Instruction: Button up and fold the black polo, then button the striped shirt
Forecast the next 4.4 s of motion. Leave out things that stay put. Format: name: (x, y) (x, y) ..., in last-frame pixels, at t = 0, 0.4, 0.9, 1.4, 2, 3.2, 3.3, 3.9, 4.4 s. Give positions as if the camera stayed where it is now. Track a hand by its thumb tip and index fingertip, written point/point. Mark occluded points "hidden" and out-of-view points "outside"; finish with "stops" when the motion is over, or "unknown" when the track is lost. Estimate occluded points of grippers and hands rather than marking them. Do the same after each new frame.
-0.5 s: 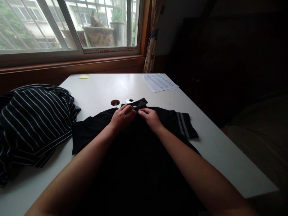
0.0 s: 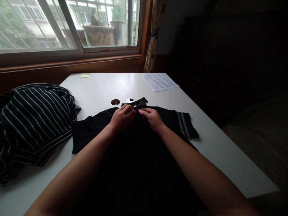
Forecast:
left hand: (134, 113)/(134, 115) (134, 114)/(135, 114) (134, 112)/(136, 112) (135, 111)/(133, 111) (133, 112)/(128, 111) (132, 112)/(129, 111) (133, 112)/(128, 111) stops

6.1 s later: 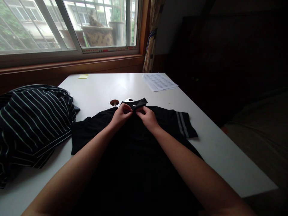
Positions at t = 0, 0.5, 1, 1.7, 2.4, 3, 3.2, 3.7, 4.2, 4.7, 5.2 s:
left hand: (133, 113)/(131, 110) (132, 113)/(131, 110) (124, 111)/(127, 106) (125, 111)/(126, 103) (125, 111)/(124, 104) (125, 110)/(123, 104) (125, 110)/(122, 104) (129, 113)/(128, 106) (129, 113)/(128, 105) (126, 114)/(125, 105) (113, 117)/(115, 109)
right hand: (137, 112)/(136, 111) (136, 114)/(135, 111) (141, 111)/(139, 110) (146, 108)/(143, 103) (140, 114)/(137, 113) (139, 116)/(137, 112) (139, 116)/(136, 112) (139, 115)/(135, 109) (136, 117)/(133, 110) (153, 109)/(151, 107) (165, 115)/(164, 108)

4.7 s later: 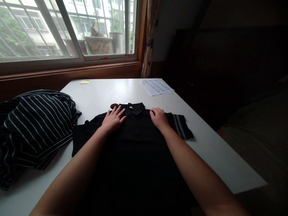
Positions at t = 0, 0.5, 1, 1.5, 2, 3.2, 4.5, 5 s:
black polo shirt: (136, 161) (138, 161) (138, 161) (139, 160) (141, 156) (139, 148) (139, 151) (140, 151)
left hand: (126, 117)/(125, 109) (113, 120)/(115, 112) (87, 129)/(84, 120) (78, 124)/(79, 120) (85, 119)/(89, 118) (112, 116)/(111, 108) (106, 116)/(106, 109) (105, 116)/(105, 110)
right hand: (151, 112)/(149, 110) (163, 118)/(161, 112) (172, 118)/(174, 114) (187, 115)/(190, 118) (181, 110)/(182, 110) (153, 112)/(150, 106) (177, 113)/(178, 113) (177, 112)/(177, 112)

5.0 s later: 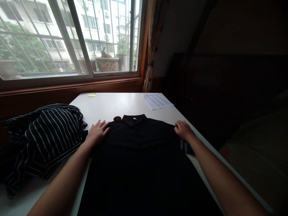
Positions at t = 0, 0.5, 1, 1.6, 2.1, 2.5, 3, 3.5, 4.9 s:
left hand: (109, 128)/(109, 122) (107, 128)/(109, 122) (116, 132)/(123, 127) (140, 152)/(143, 139) (141, 157)/(148, 147) (145, 170)/(154, 157) (146, 170)/(154, 156) (146, 169)/(151, 153) (170, 140)/(167, 131)
right hand: (176, 127)/(176, 127) (176, 126)/(174, 126) (176, 126)/(174, 126) (175, 125)/(177, 125) (182, 128)/(186, 129) (188, 137)/(192, 130) (185, 122)/(187, 109) (157, 150)/(144, 142) (191, 138)/(190, 135)

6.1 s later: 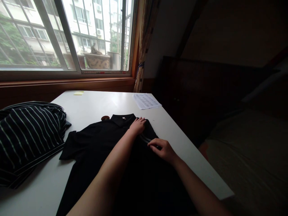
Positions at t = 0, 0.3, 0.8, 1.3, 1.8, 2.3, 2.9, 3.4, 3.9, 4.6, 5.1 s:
left hand: (144, 125)/(147, 121) (147, 124)/(148, 117) (147, 129)/(148, 123) (146, 130)/(146, 124) (107, 136)/(111, 131) (78, 136)/(76, 128) (75, 131)/(74, 123) (110, 175)/(119, 164) (86, 156)/(93, 148) (84, 162)/(93, 162) (81, 163)/(92, 160)
right hand: (152, 147)/(149, 146) (166, 134)/(162, 132) (154, 145)/(151, 135) (156, 153)/(155, 140) (168, 147)/(165, 143) (166, 144)/(169, 146) (152, 138)/(151, 136) (116, 139)/(117, 135) (117, 144)/(117, 133) (121, 143)/(118, 134) (112, 126)/(112, 120)

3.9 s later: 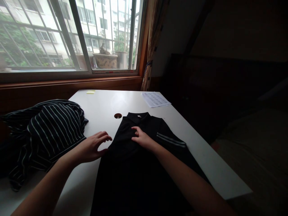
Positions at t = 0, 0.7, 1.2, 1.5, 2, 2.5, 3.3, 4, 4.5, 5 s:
left hand: (108, 149)/(113, 142) (106, 154)/(114, 154) (103, 154)/(112, 152) (102, 155)/(112, 153) (112, 154)/(116, 152) (124, 164)/(128, 146) (129, 171)/(130, 147) (128, 166)/(132, 148) (114, 140)/(117, 134) (114, 146)/(118, 134)
right hand: (132, 139)/(131, 129) (136, 138)/(133, 130) (125, 122)/(125, 117) (120, 121)/(119, 116) (120, 119)/(119, 115) (120, 132)/(117, 125) (119, 124)/(118, 118) (146, 135)/(141, 133) (181, 145)/(183, 142) (180, 141)/(182, 141)

